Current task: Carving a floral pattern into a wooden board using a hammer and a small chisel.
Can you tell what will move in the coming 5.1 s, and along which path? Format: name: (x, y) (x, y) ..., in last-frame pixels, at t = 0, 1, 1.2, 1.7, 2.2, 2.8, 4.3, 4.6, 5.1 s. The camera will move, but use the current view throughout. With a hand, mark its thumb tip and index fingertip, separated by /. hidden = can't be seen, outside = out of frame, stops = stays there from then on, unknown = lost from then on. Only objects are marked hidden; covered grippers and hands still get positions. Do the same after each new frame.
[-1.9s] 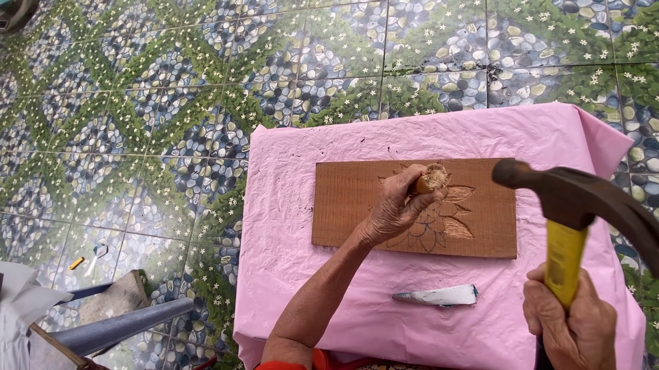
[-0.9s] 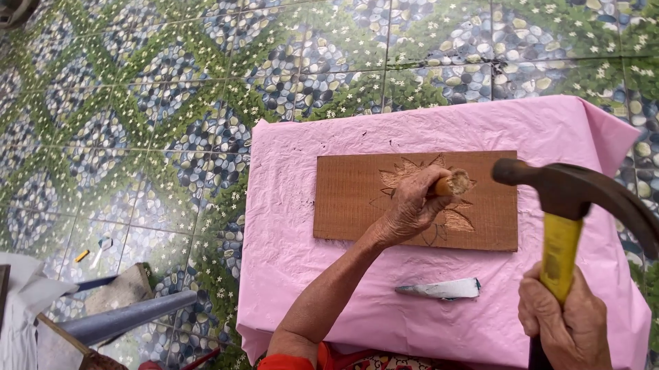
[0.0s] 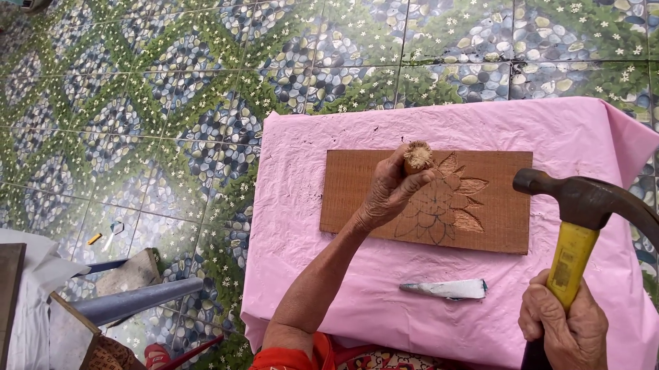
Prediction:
claw hammer with yellow and black handle: (573, 252) (564, 251) (561, 250) (522, 249) (572, 269) (563, 254) (526, 243) stops
small wooden-handled chisel: (415, 164) (424, 172) (427, 174) (440, 182) (447, 184) (436, 179) (399, 183) stops
left hand: (431, 175)/(427, 148) (438, 185)/(434, 173) (441, 187)/(435, 173) (452, 196)/(455, 169) (455, 200)/(459, 176) (448, 192)/(442, 179) (415, 191)/(407, 168) (411, 189)/(407, 173) (412, 188)/(410, 173)
right hand: (536, 287)/(535, 283) (530, 286)/(528, 284) (530, 286)/(528, 284) (497, 289)/(500, 283) (524, 281)/(528, 288) (533, 292)/(532, 290) (528, 271)/(518, 279) (528, 273)/(517, 280) (523, 274)/(514, 279)

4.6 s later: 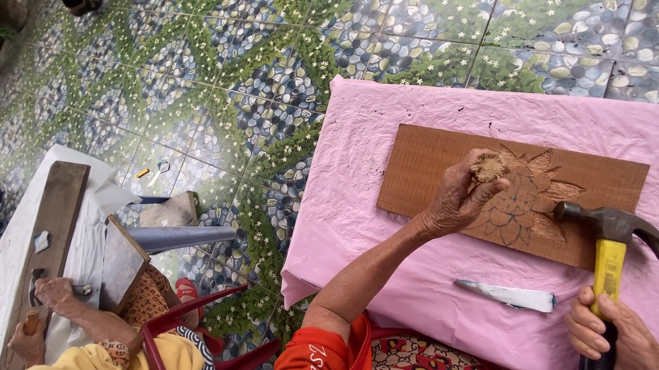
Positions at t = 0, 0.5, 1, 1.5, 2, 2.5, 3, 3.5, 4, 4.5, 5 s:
claw hammer with yellow and black handle: (609, 267) (608, 266) (607, 269) (605, 269) (605, 271) (605, 270) (604, 272) (605, 272) (576, 240) (574, 228) (637, 240)
small wooden-handled chisel: (485, 173) (491, 173) (491, 171) (495, 173) (488, 171) (495, 172) (493, 173) (491, 171) (495, 173) (489, 169) (476, 159)
left hand: (504, 182)/(501, 164) (510, 181)/(510, 164) (512, 179)/(516, 162) (516, 182)/(516, 162) (510, 177)/(507, 160) (517, 177)/(516, 165) (515, 178)/(513, 168) (513, 178)/(506, 162) (513, 178)/(518, 163) (509, 174)/(508, 163) (497, 167)/(497, 162)
right hand: (601, 297)/(585, 301) (598, 297)/(585, 300) (594, 301)/(581, 301) (594, 301)/(580, 302) (591, 299)/(579, 301) (592, 298)/(579, 300) (593, 299)/(578, 300) (582, 297)/(579, 302) (569, 297)/(590, 265) (569, 272)/(586, 256) (614, 292)/(603, 287)

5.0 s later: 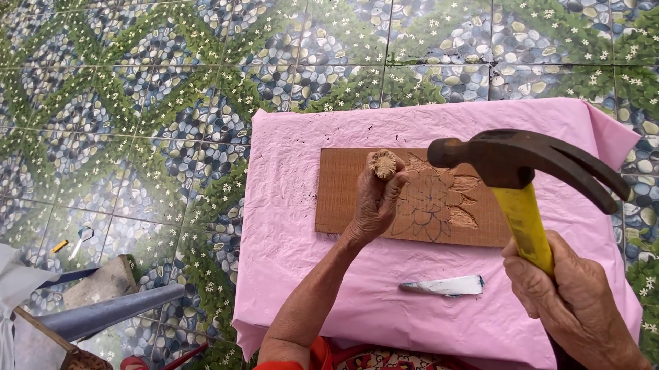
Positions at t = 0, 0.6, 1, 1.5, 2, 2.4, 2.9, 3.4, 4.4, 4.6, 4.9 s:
claw hammer with yellow and black handle: (518, 214) (511, 212) (503, 215) (501, 213) (510, 215) (519, 228) (524, 232) (511, 238) stops
small wooden-handled chisel: (384, 170) (393, 172) (398, 171) (402, 171) (398, 168) (361, 216) (347, 162) (392, 163) (412, 166) (422, 168) (424, 170)
left hand: (402, 173)/(402, 169) (412, 182)/(411, 175) (414, 180)/(414, 174) (418, 179)/(419, 173) (417, 174)/(408, 169) (393, 220)/(405, 187) (362, 165)/(363, 148) (395, 169)/(413, 157) (417, 174)/(430, 158) (430, 180)/(443, 160) (433, 181)/(447, 163)
right hand: (513, 262)/(505, 259) (503, 260)/(499, 263) (496, 266)/(493, 264) (494, 265)/(491, 264) (502, 266)/(498, 264) (505, 270)/(498, 265) (504, 272)/(499, 266) (494, 277)/(490, 275) stops

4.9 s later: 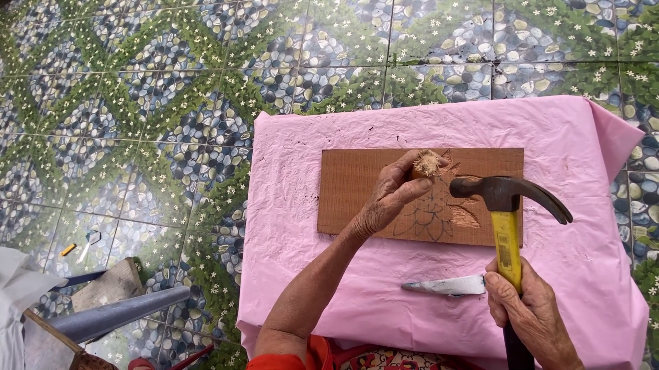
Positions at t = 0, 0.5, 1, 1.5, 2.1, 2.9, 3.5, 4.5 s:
claw hammer with yellow and black handle: (506, 238) (556, 224) (538, 222) (526, 221) (522, 220) (519, 220) (514, 214) (497, 151)
small wooden-handled chisel: (421, 170) (432, 168) (391, 150) (379, 145) (380, 141) (381, 142) (381, 143) (397, 157)
left hand: (430, 181)/(445, 163) (447, 181)/(450, 156) (408, 151)/(405, 134) (381, 135)/(387, 121) (384, 128)/(390, 113) (386, 130)/(391, 116) (389, 134)/(391, 118) (415, 161)/(411, 149)
right hand: (490, 276)/(486, 275) (534, 264)/(523, 258) (519, 266)/(509, 261) (509, 265)/(501, 260) (504, 265)/(497, 260) (503, 264)/(496, 260) (498, 260)/(491, 256) (503, 208)/(513, 202)

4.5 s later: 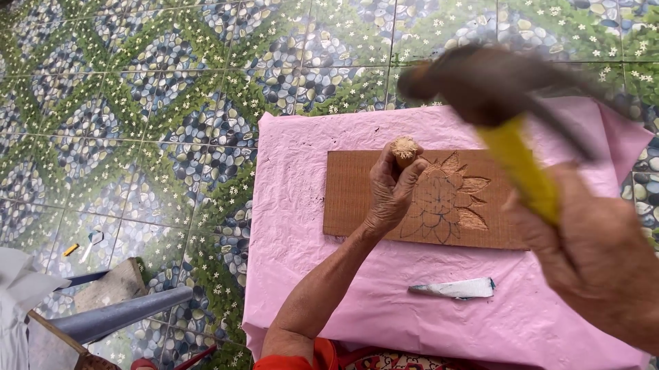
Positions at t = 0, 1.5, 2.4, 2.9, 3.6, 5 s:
claw hammer with yellow and black handle: (510, 152) (481, 173) (514, 135) (495, 151) (486, 160) (499, 126)
small wooden-handled chisel: (405, 158) (388, 154) (398, 160) (399, 162) (391, 160) (395, 166)
left hand: (423, 162)/(419, 150) (404, 159)/(400, 144) (417, 164)/(413, 152) (418, 166)/(414, 152) (410, 163)/(406, 152) (417, 169)/(409, 157)
right hand: (515, 211)/(525, 204) (509, 229)/(528, 225) (530, 205)/(533, 194) (527, 214)/(537, 209) (518, 219)/(535, 221) (520, 191)/(527, 187)

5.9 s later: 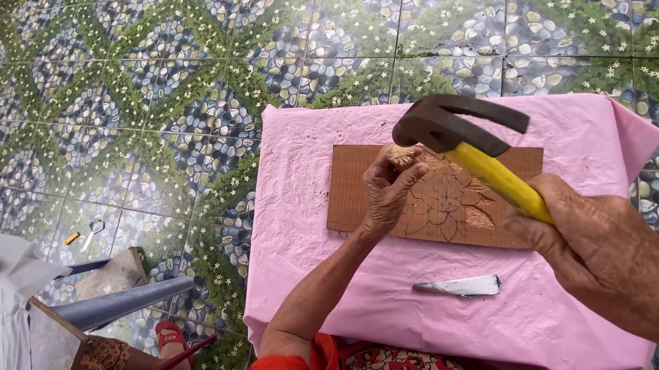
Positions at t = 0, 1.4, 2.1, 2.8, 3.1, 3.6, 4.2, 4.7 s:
claw hammer with yellow and black handle: (482, 168) (493, 158) (528, 141) (498, 159) (492, 161) (491, 163) (488, 161) (462, 181)
left hand: (424, 167)/(415, 148) (419, 164)/(413, 149) (426, 168)/(420, 156) (413, 164)/(406, 149) (412, 165)/(405, 148) (413, 164)/(406, 149) (414, 165)/(407, 151) (421, 175)/(409, 157)
right hand: (516, 224)/(529, 212) (523, 219)/(528, 215) (546, 216)/(543, 202) (524, 219)/(537, 217) (521, 221)/(536, 220) (521, 221)/(525, 212) (518, 222)/(521, 208) (490, 232)/(511, 220)

